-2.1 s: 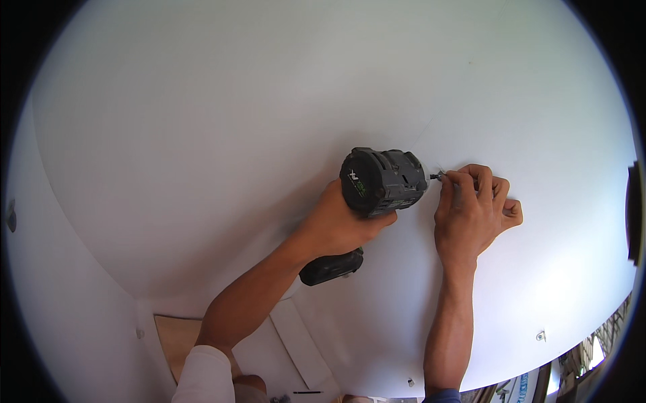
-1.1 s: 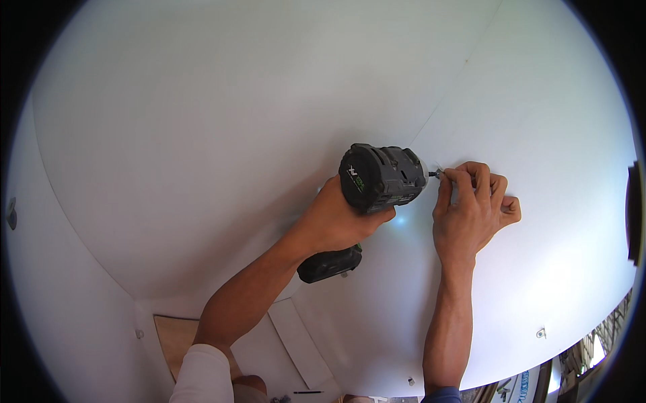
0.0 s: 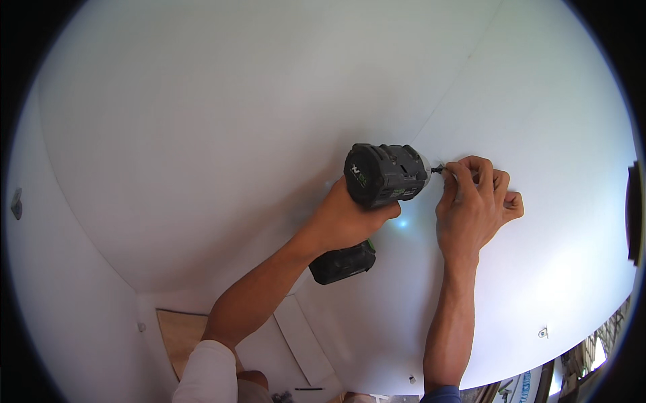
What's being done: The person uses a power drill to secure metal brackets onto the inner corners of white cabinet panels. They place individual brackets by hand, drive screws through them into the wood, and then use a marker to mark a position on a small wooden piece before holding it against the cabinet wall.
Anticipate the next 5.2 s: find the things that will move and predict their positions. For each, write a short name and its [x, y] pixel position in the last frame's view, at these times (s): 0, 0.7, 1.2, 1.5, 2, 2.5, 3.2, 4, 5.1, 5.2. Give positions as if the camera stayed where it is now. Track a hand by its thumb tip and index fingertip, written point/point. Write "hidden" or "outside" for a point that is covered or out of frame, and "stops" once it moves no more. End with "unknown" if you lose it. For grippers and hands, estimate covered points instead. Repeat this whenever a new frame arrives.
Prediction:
black cordless drill: [378, 191] [299, 307] [291, 307] [294, 307] [291, 316] [319, 363] [352, 376] [301, 364] [299, 370] [299, 370]
brown plywood board: [185, 338] [185, 338] [185, 338] [185, 338] [185, 338] [185, 338] [185, 338] [185, 338] [199, 346] [201, 354]
narrow white board: [303, 340] [303, 340] [303, 340] [303, 340] [303, 340] [303, 340] [303, 340] [303, 340] [303, 340] [359, 372]
black marker pen: [309, 388] [309, 388] [309, 388] [309, 388] [309, 388] [309, 388] [309, 388] [309, 388] [334, 385] [329, 379]
left hand: [391, 213]/[393, 201] [318, 316]/[312, 308] [303, 314]/[304, 306] [310, 315]/[304, 308] [308, 320]/[297, 309] [329, 376]/[313, 355] [333, 386]/[328, 360] [230, 397]/[211, 386] [210, 377]/[206, 373] [215, 387]/[210, 380]
right hand: [456, 177]/[454, 172] [472, 183]/[469, 178] [494, 175]/[495, 188] [493, 171]/[504, 174] [561, 215]/[584, 206] [453, 340]/[453, 332] [348, 387]/[363, 364] [288, 374]/[315, 353] [323, 383]/[335, 375] [317, 379]/[336, 368]

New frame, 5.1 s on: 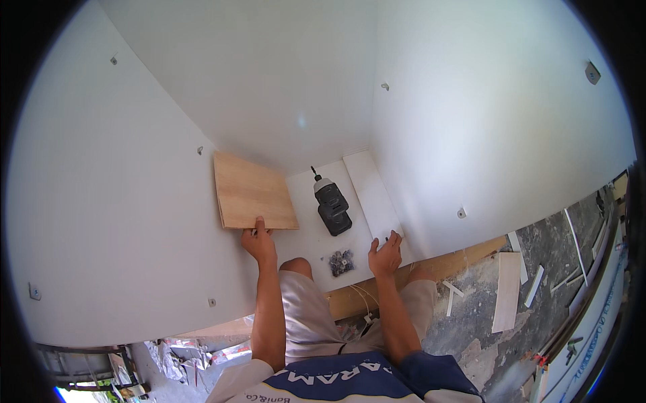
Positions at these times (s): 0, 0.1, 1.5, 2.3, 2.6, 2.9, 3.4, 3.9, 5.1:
brown plywood board: [254, 194] [253, 197] [247, 229] hidden hidden hidden hidden hidden hidden
narrow white board: [373, 195] [371, 194] [386, 228] hidden outside [113, 125] [116, 134] [118, 153] [135, 149]
black marker pen: [388, 240] [385, 235] [417, 258] [382, 259] [325, 259] [215, 171] [196, 144] [195, 148] [196, 151]
left hand: [259, 217]/[260, 217] [259, 221]/[260, 220] [240, 283]/[235, 266] unknown
right hand: [378, 239]/[391, 230] [375, 236]/[395, 225] [403, 278]/[400, 260] outside/[166, 364] [154, 228]/[170, 265] [131, 158]/[159, 166] [134, 150]/[152, 145] [130, 152]/[148, 158] [131, 156]/[153, 164]

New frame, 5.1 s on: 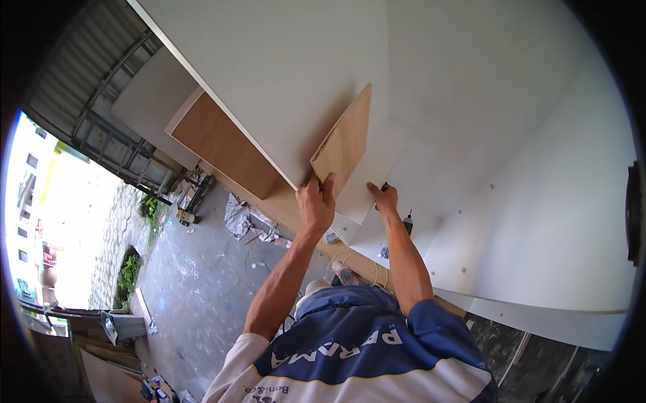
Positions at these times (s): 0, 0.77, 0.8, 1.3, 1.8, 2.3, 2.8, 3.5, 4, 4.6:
narrow white board: [370, 181] [371, 175] [371, 175] [370, 177] [370, 176] [370, 174] [370, 175] [377, 166] stops
black marker pen: [384, 188] [381, 188] [380, 188] [381, 188] [381, 186] [379, 187] [388, 191] [404, 170] [337, 154] [333, 154]
left hand: [333, 174]/[325, 175] [331, 178]/[320, 180] [331, 178]/[318, 181] [328, 180]/[313, 188] [330, 191]/[336, 181] [323, 192]/[326, 175] [322, 190]/[327, 172] [325, 194]/[331, 176] [346, 194]/[345, 173] [348, 191]/[345, 170]
right hand: [369, 184]/[371, 188] [366, 185]/[371, 188] [366, 185]/[371, 188] [365, 186]/[372, 190] [365, 185]/[371, 188] [364, 186]/[371, 190] [380, 181]/[380, 193] [424, 160]/[392, 163] [327, 150]/[326, 149] [325, 149]/[324, 149]

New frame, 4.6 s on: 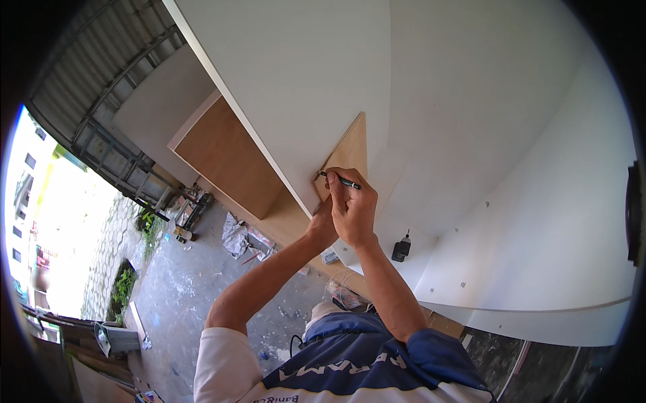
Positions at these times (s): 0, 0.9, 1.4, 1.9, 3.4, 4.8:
brown plywood board: [344, 159] [348, 163] [346, 157] [362, 132] [372, 120] [373, 123]
narrow white board: [382, 191] [382, 191] [369, 202] [370, 199] [374, 190] [374, 190]
black marker pen: [340, 180] [414, 213] [382, 216] [378, 218] [432, 180] [400, 86]
left hand: [351, 214]/[348, 193] [337, 222]/[341, 206] [338, 211]/[338, 198] [357, 180]/[357, 167] [368, 164]/[372, 150] [370, 168]/[367, 156]
right hand: [333, 175]/[331, 175] [411, 205]/[401, 204] [368, 217]/[370, 215] [364, 218]/[366, 218] [440, 175]/[430, 168] [396, 80]/[389, 82]

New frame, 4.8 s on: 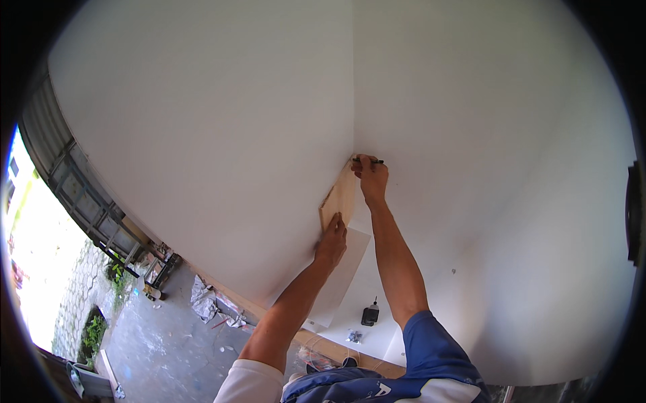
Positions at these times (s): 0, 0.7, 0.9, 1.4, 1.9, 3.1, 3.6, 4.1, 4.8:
brown plywood board: [339, 199] [337, 196] [339, 197] [338, 198] [339, 195] [344, 195] [358, 209] [382, 262] [402, 286]
narrow white board: [341, 277] [341, 277] [341, 277] [341, 277] [341, 277] [337, 278] [345, 288] [408, 330] [435, 323]
black marker pen: [367, 161] [378, 176] [377, 169] [364, 167] [368, 177] [347, 293] [358, 311] [410, 359] [425, 349]
left hand: [336, 246]/[334, 234] [334, 246]/[333, 233] [336, 245]/[334, 233] [336, 245]/[334, 234] [336, 245]/[334, 232] [335, 208]/[343, 180] [350, 210]/[344, 193] [367, 259]/[362, 249] [396, 303]/[397, 294]
right hand: [363, 156]/[356, 157] [376, 169]/[366, 172] [374, 163]/[365, 165] [359, 162]/[353, 166] [366, 172]/[357, 175] [323, 298]/[340, 281] [333, 311]/[345, 298] [385, 359]/[401, 343] [400, 349]/[415, 338]

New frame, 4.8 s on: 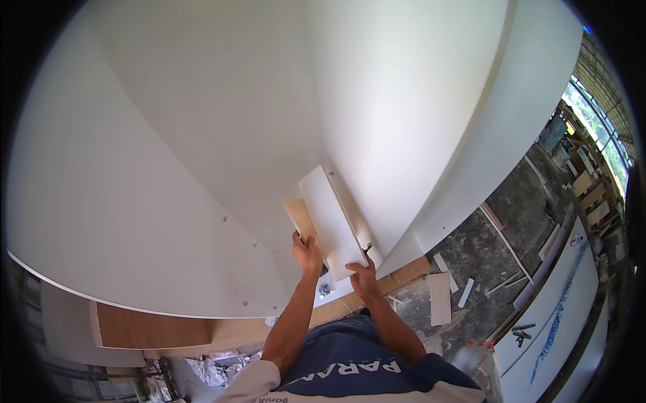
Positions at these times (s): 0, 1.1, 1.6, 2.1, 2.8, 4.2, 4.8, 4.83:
brown plywood board: [301, 222] [304, 211] [306, 214] [292, 199] [355, 195] [356, 184] [358, 178] [358, 178]
narrow white board: [332, 222] [335, 209] [336, 210] [343, 214] [346, 226] [327, 197] stops
left hand: [309, 237]/[305, 231] [309, 221]/[306, 214] [306, 219]/[307, 213] [269, 193]/[270, 181] [354, 170]/[329, 163] [378, 211]/[355, 179] stops
right hand: [347, 266]/[350, 248] [350, 247]/[352, 247] [351, 246]/[355, 245] [355, 245]/[357, 244] [354, 245]/[358, 244] [357, 245]/[361, 246] [361, 240]/[360, 242] [361, 240]/[360, 242]

